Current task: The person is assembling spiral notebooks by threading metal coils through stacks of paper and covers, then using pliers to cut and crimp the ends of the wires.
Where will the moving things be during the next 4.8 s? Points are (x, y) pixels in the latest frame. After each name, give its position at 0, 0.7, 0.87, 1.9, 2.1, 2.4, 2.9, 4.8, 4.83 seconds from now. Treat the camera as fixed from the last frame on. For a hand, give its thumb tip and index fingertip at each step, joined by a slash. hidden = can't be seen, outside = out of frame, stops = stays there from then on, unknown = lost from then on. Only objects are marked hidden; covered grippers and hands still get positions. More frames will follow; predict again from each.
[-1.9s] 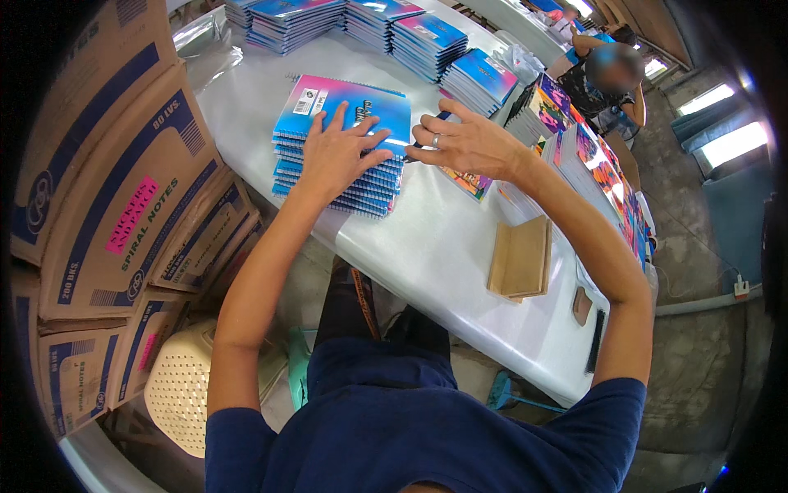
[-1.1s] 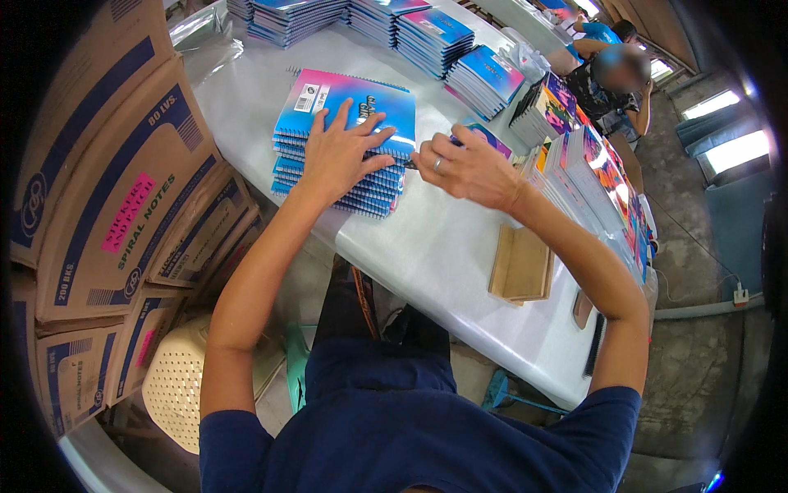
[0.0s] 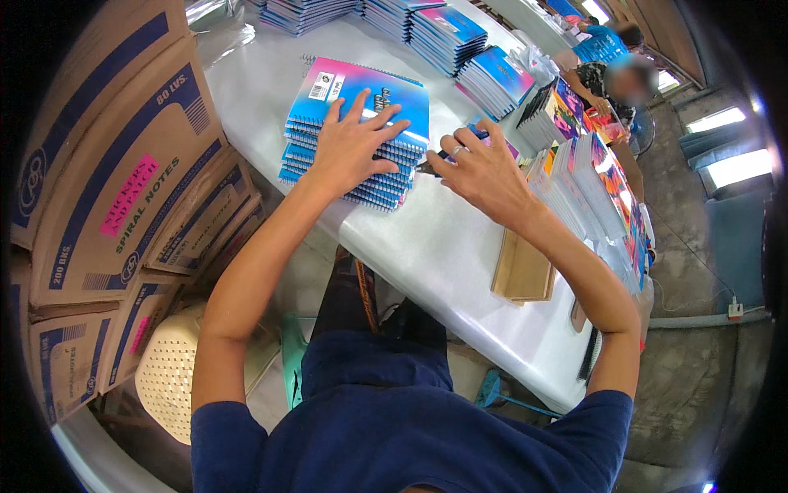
blue-handled cutting pliers: (443, 158) (432, 170) (433, 169) (429, 181) (429, 178) (421, 184) (410, 194) (421, 190) (421, 190)
left hand: (392, 167)/(406, 122) (389, 178)/(414, 132) (388, 178)/(415, 132) (381, 191)/(412, 138) (379, 192)/(412, 138) (378, 192)/(411, 138) (379, 190)/(408, 140) (375, 204)/(410, 139) (375, 205)/(409, 139)
right hand: (452, 174)/(438, 159) (443, 181)/(430, 172) (443, 183)/(431, 177) (437, 194)/(426, 184) (436, 191)/(417, 187) (435, 201)/(421, 195) (430, 205)/(424, 196) (424, 203)/(414, 198) (425, 203)/(412, 199)

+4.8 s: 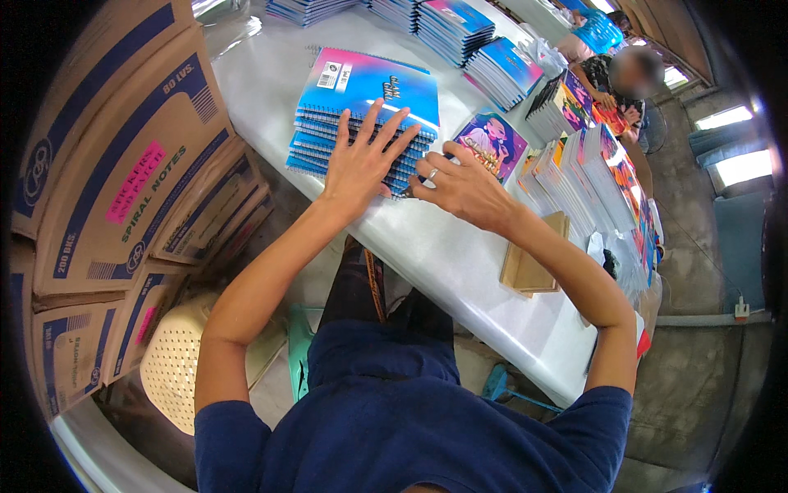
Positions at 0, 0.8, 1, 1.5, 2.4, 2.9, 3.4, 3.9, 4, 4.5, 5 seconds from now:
stack of blue and pink spiral notebooks: (366, 111) (366, 111) (366, 111) (366, 111) (363, 112) (367, 133) (379, 145) (359, 113) (364, 114) (355, 124) (351, 125)
blue-handled cutting pliers: (431, 176) (428, 165) (430, 170) (444, 200) (488, 224) stops
left hand: (384, 193)/(419, 127) (385, 199)/(416, 134) (384, 200)/(415, 134) (382, 195)/(415, 133) (327, 168)/(319, 164) (303, 78)/(313, 90) (376, 76)/(352, 107) (366, 51)/(347, 88) (378, 46)/(354, 71) (406, 147)/(396, 117) (391, 149)/(388, 120)
right hand: (434, 191)/(421, 187) (425, 193)/(414, 190) (430, 194)/(414, 191) (423, 212)/(423, 201) (430, 74)/(398, 90) (420, 198)/(385, 184) (359, 234)/(373, 196) (316, 144)/(334, 114) (326, 142)/(343, 113) (377, 185)/(385, 188) (400, 181)/(411, 179)

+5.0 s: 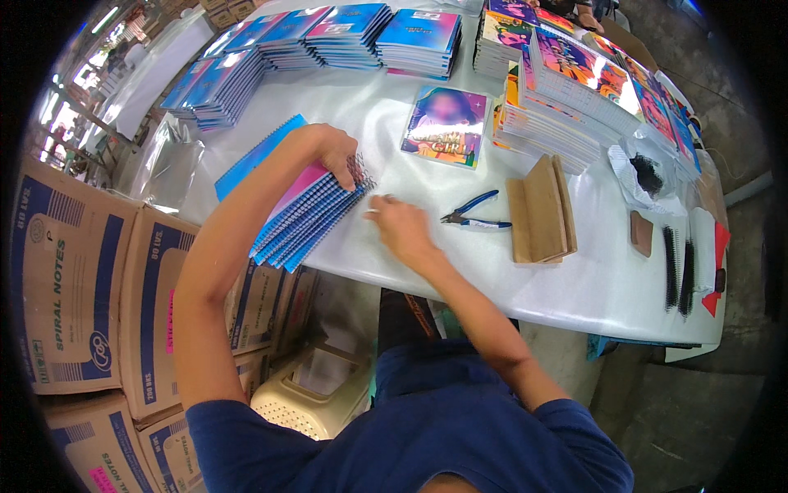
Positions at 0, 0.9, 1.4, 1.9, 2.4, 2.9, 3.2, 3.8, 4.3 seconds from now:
blue-handled cutting pliers: (472, 213) (472, 213) (446, 219) (448, 215) (372, 213) (355, 200) (354, 211) (358, 203) (354, 210)
left hand: (346, 192)/(337, 164) (339, 189)/(361, 133) (341, 189)/(352, 147) (340, 192)/(344, 169) (351, 163)/(386, 137) (353, 160)/(393, 133) (351, 159)/(392, 135) (349, 161)/(392, 140) (348, 161)/(393, 147)
right hand: (373, 214)/(383, 205) (464, 232)/(461, 209) (437, 233)/(437, 207) (435, 230)/(445, 203) (381, 181)/(351, 223) (368, 165)/(334, 208) (367, 174)/(333, 218) (370, 167)/(337, 209) (368, 174)/(333, 218)

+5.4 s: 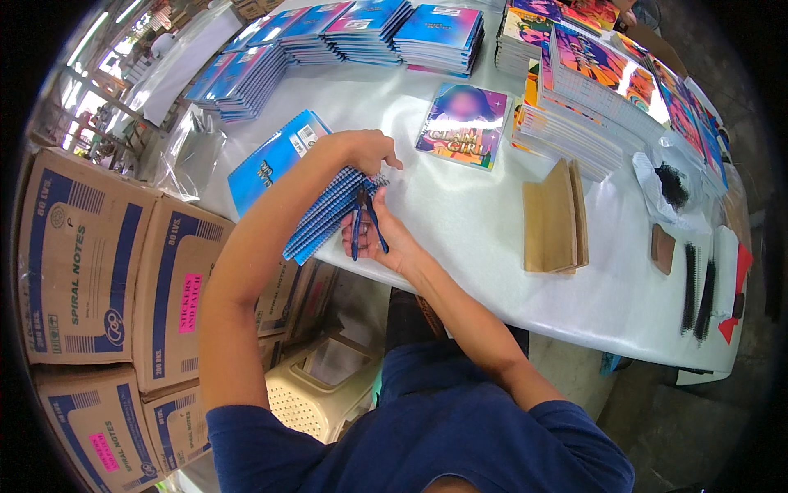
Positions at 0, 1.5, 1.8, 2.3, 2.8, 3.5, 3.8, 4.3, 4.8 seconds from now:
blue-handled cutting pliers: (364, 219) (377, 223) (376, 216) (377, 227) (374, 213) (379, 217) (389, 218) (485, 194) (485, 194)
bunch of black wire coil offcuts: hidden hidden hidden hidden hidden hidden (404, 181) (407, 181) (550, 182)
left hand: (366, 176)/(396, 165) (376, 177)/(416, 171) (376, 179)/(416, 166) (374, 177)/(418, 166) (376, 178)/(414, 161) (381, 185)/(420, 162) (385, 188)/(424, 164) (409, 189)/(416, 153) (518, 191)/(520, 142)
right hand: (383, 184)/(347, 223) (392, 189)/(358, 226) (388, 183)/(364, 219) (389, 192)/(359, 232) (387, 181)/(367, 218) (391, 185)/(364, 216) (398, 189)/(385, 228) (420, 204)/(421, 177) (535, 169)/(502, 149)

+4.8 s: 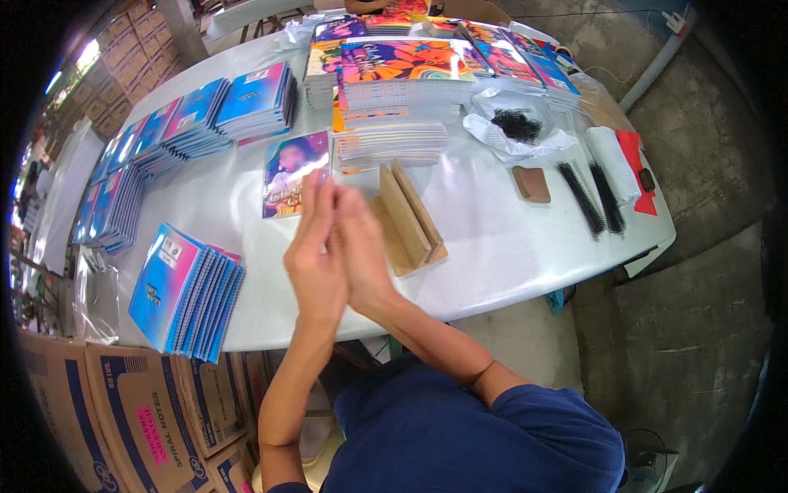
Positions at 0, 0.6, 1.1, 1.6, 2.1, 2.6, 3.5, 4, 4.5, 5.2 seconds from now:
stack of blue and pink spiral notebooks: (182, 293) (182, 293) (182, 293) (177, 282) (163, 293) stops
blue-handled cutting pliers: (347, 226) (347, 226) (340, 223) (343, 241) (220, 216) (224, 221) (234, 237) (227, 220) (233, 229) (240, 242)
bunch of black wire coil offcuts: (394, 187) (547, 128) hidden hidden hidden hidden hidden hidden hidden hidden
left hand: (339, 217)/(318, 176) (389, 259)/(379, 233) (234, 342)/(194, 363) (209, 337)/(183, 346) (190, 276)/(175, 258) (196, 276)/(183, 259) (205, 281)/(179, 255) (207, 286)/(178, 253) stops
right hand: (344, 191)/(314, 188) (569, 104)/(567, 109) (338, 249)/(338, 221) (334, 273)/(317, 253) (211, 247)/(187, 258) (204, 245)/(191, 257) (224, 249)/(222, 250) (216, 249)/(202, 265) (227, 263)/(228, 258) (223, 256)/(220, 257)

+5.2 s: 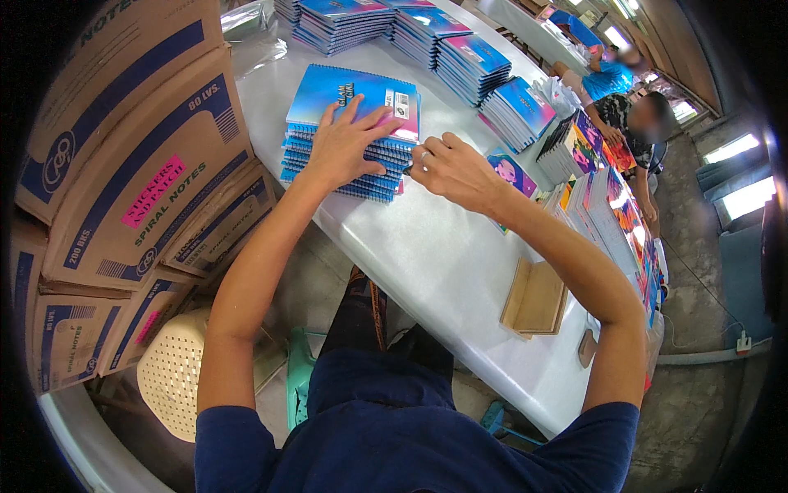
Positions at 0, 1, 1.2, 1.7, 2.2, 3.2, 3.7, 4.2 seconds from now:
blue-handled cutting pliers: (411, 169) (421, 158) (424, 156) (412, 177) (414, 174) (417, 168) stops
left hand: (376, 172)/(401, 120) (370, 174)/(399, 117) (373, 178)/(400, 120) (375, 183)/(399, 128) (366, 188)/(394, 128) (374, 189)/(397, 128) (375, 187)/(397, 130) unknown
right hand: (432, 174)/(428, 171) (418, 184)/(420, 182) (425, 179)/(415, 173) (422, 184)/(417, 176) (410, 200)/(410, 195) (424, 182)/(403, 179) (423, 188)/(414, 181) (419, 190)/(407, 184)

